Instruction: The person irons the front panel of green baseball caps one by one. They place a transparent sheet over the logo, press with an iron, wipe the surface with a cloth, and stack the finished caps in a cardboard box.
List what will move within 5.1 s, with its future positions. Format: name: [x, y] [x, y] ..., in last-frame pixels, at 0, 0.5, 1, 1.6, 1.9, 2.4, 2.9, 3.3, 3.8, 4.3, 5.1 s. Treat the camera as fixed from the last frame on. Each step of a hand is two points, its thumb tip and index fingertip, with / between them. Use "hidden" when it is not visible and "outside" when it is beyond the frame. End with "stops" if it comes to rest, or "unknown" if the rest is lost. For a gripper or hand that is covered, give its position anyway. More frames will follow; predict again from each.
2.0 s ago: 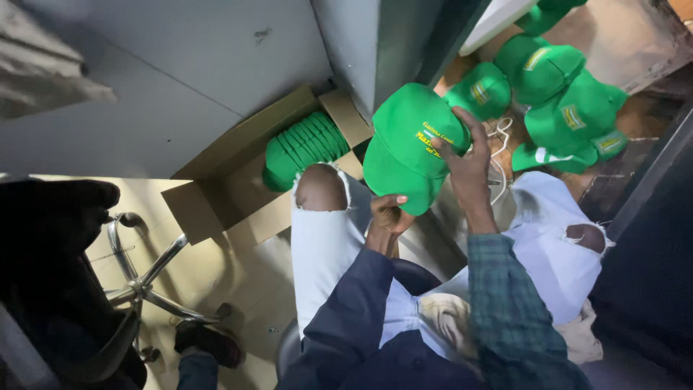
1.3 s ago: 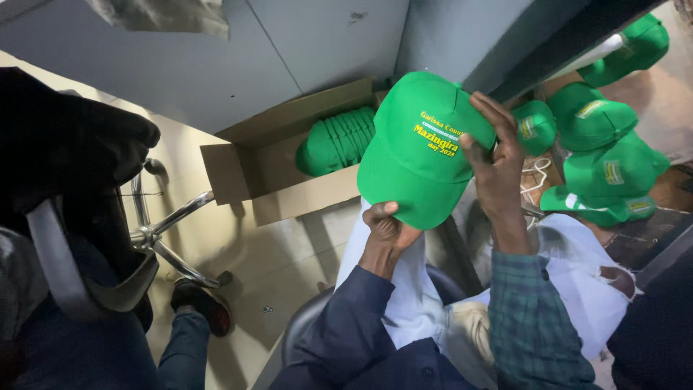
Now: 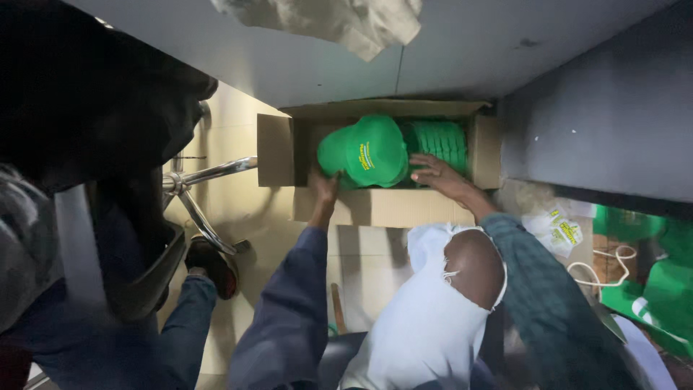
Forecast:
green baseball cap: [365, 152] [388, 158] stops
green baseball cap: [626, 222] [626, 222] [626, 222] [626, 222] [626, 222] [624, 212] [621, 215] outside [671, 369] [618, 347] [641, 372]
small clear transfer film: [630, 211] [630, 211] [630, 211] [630, 211] [630, 211] [657, 220] [691, 233] outside [686, 375] [646, 364] [672, 386]
left hand: [346, 167]/[325, 156] [382, 190]/[376, 164] [527, 228]/[543, 211] [638, 267]/[642, 242] [647, 251]/[648, 231] [614, 224]/[616, 193] [610, 225]/[620, 196] outside/[667, 202] [625, 379]/[653, 353] [567, 374]/[574, 372] outside
right hand: [413, 176]/[413, 155] [455, 197]/[456, 185] [582, 243]/[584, 231] [651, 264]/[661, 257] [648, 259]/[658, 257] [612, 239]/[629, 237] [616, 230]/[623, 226] outside outside [603, 364]/outside [647, 384]/outside

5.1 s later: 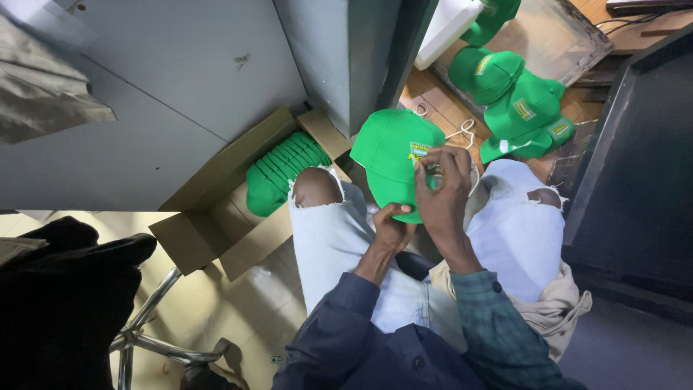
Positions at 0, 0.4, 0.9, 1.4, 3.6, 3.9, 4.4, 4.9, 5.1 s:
green baseball cap: [397, 160] [399, 161] [400, 162] [372, 161] [330, 182] [333, 194] [341, 199] [387, 152] [399, 148]
small clear transfer film: [421, 155] [427, 154] [438, 150] [450, 169] [371, 204] hidden hidden hidden hidden
left hand: [410, 201]/[419, 181] [395, 198]/[402, 169] [376, 185]/[381, 154] [354, 177]/[359, 163] [340, 194]/[332, 186] [334, 214]/[334, 207] [352, 205]/[336, 204] [366, 156]/[376, 147] [380, 162]/[386, 146]
right hand: [420, 167]/[425, 164] [432, 165]/[434, 163] [456, 163]/[460, 161] [466, 172]/[473, 169] [382, 203]/[382, 197] [371, 197]/[372, 185] [355, 209]/[358, 210] [422, 136]/[436, 119] [432, 133]/[450, 106]

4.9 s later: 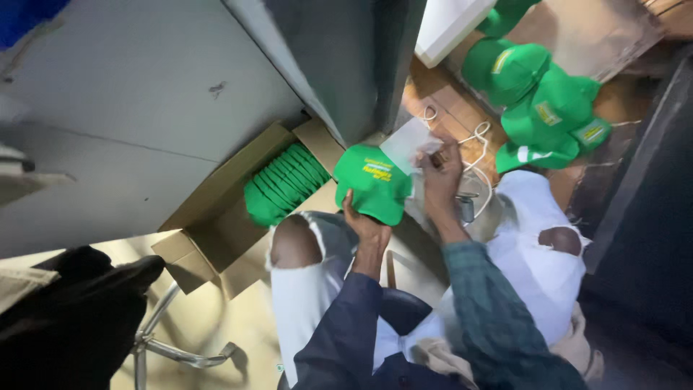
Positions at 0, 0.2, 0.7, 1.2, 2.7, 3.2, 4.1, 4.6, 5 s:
green baseball cap: [372, 182] [378, 187] [365, 201] [359, 196] [361, 175] [333, 181] [352, 166] [338, 173] [333, 177]
clothes iron: [468, 204] hidden hidden hidden [463, 163] [371, 181] [356, 186] [362, 179] [362, 179]
translucent pressing sheet: [409, 145] [407, 161] [381, 182] [368, 184] [374, 162] [352, 172] [372, 170] [351, 173] [346, 178]
left hand: [348, 188]/[361, 173] [356, 204]/[366, 180] [350, 217]/[358, 189] [344, 216]/[352, 185] [341, 201]/[350, 178] [336, 210]/[334, 184] [379, 223]/[375, 205] [353, 210]/[355, 192] [350, 208]/[352, 185]
right hand: [416, 156]/[432, 137] [417, 167]/[437, 137] [380, 209]/[383, 173] [367, 214]/[371, 183] [470, 179]/[486, 173] [385, 188]/[414, 178] [371, 186]/[394, 171] [373, 189]/[398, 183] [376, 185]/[399, 178]

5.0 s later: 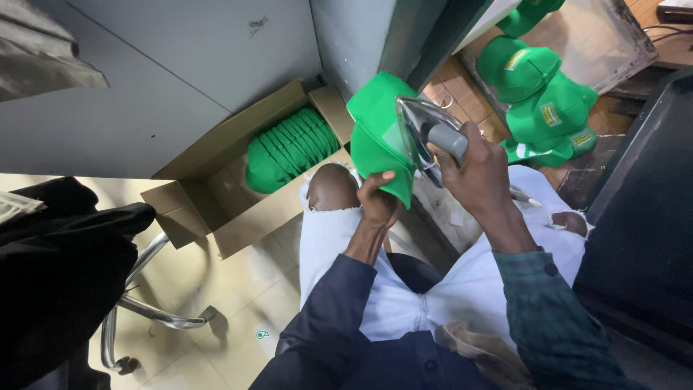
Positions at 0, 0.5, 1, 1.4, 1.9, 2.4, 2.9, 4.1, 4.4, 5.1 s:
green baseball cap: [383, 136] [384, 134] [391, 135] [399, 142] [404, 153] [402, 155] [399, 152] [414, 136] [387, 130] [237, 136]
clothes iron: [431, 135] [435, 137] [437, 141] [445, 156] [455, 162] [452, 178] [454, 176] hidden hidden hidden
translucent pressing sheet: [396, 139] [398, 136] [405, 141] [412, 147] [420, 149] [413, 148] [410, 145] [470, 167] [415, 160] [320, 147]
left hand: [399, 169]/[398, 148] [390, 170]/[397, 157] [410, 175]/[409, 167] [404, 170]/[402, 164] [404, 154]/[399, 151] [387, 152]/[390, 147] [384, 151]/[388, 144] [379, 163]/[389, 138] [354, 175]/[363, 131] [216, 156]/[210, 159]
right hand: [434, 147]/[460, 142] [435, 150]/[461, 148] [443, 153]/[465, 144] [446, 158]/[465, 157] [456, 167]/[462, 167] [450, 188]/[459, 182] [449, 191]/[465, 184] [482, 140]/[482, 138] [398, 134]/[445, 80] [295, 139]/[295, 130]

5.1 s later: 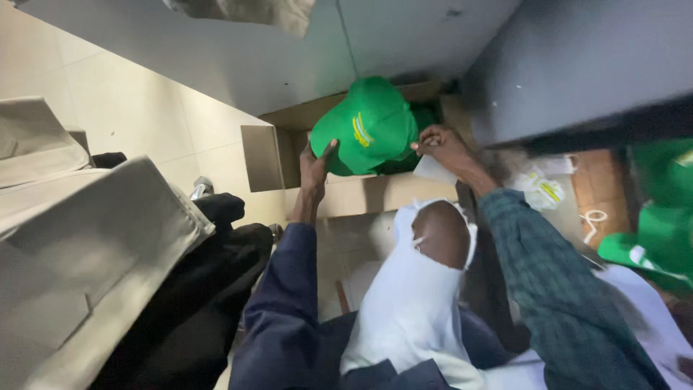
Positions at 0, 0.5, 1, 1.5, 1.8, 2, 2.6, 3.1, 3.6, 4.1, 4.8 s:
green baseball cap: [366, 127] [338, 150] [342, 157] stops
green baseball cap: [648, 258] [648, 258] [648, 258] [648, 258] [648, 258] [648, 258] [648, 258] [648, 258] [625, 256] outside [544, 266]
translucent pressing sheet: [435, 168] [405, 182] [434, 195] [469, 211] [494, 222] [484, 218] [506, 186] hidden hidden hidden hidden
left hand: [338, 138]/[329, 136] [323, 166]/[297, 147] [351, 194]/[342, 182] [367, 188]/[368, 176] [452, 164]/[457, 145] [494, 185]/[516, 173] [464, 175]/[490, 165] [568, 198]/[573, 183] [639, 234]/[645, 226] outside [483, 289]/[499, 262]
right hand: [414, 149]/[418, 139] [387, 170]/[387, 167] [417, 185]/[424, 176] [466, 168]/[464, 165] [512, 192]/[506, 198] [503, 199]/[502, 202] [509, 182]/[520, 175] [621, 204]/[624, 199] [622, 270]/[631, 265] outside [634, 227]/[631, 219]

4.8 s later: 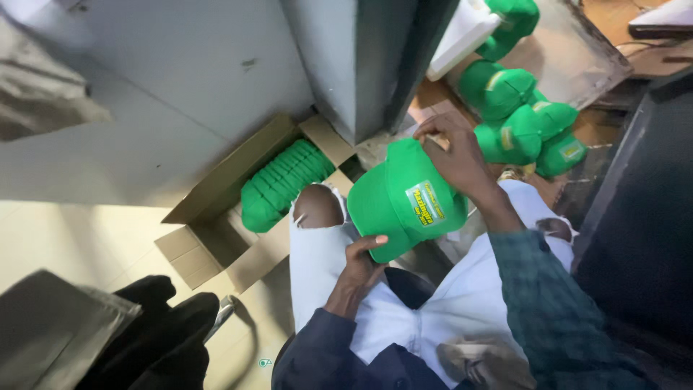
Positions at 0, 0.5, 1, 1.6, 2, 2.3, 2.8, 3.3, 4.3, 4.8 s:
green baseball cap: [409, 198] [384, 180] [390, 177] [386, 171] [400, 171] [401, 168] [364, 163] [373, 159] [387, 162] [387, 162]
clothes iron: [444, 190] [444, 190] [444, 190] [444, 190] [444, 198] [444, 195] [442, 163] [407, 165] [425, 176] [426, 177]
left hand: [382, 241]/[388, 216] [379, 231]/[377, 207] [386, 231]/[385, 206] [394, 206]/[392, 188] [404, 187]/[397, 188] [401, 162]/[396, 165] [353, 179]/[359, 166] [390, 198]/[387, 177] [397, 210]/[395, 198] [404, 209]/[401, 186]
right hand: [421, 137]/[416, 132] [400, 192]/[399, 167] [414, 175]/[414, 171] [461, 162]/[459, 159] [449, 214]/[461, 206] [444, 201]/[453, 199] [445, 168]/[468, 168] [406, 165]/[436, 151] [424, 168]/[451, 165] [427, 169]/[453, 169]

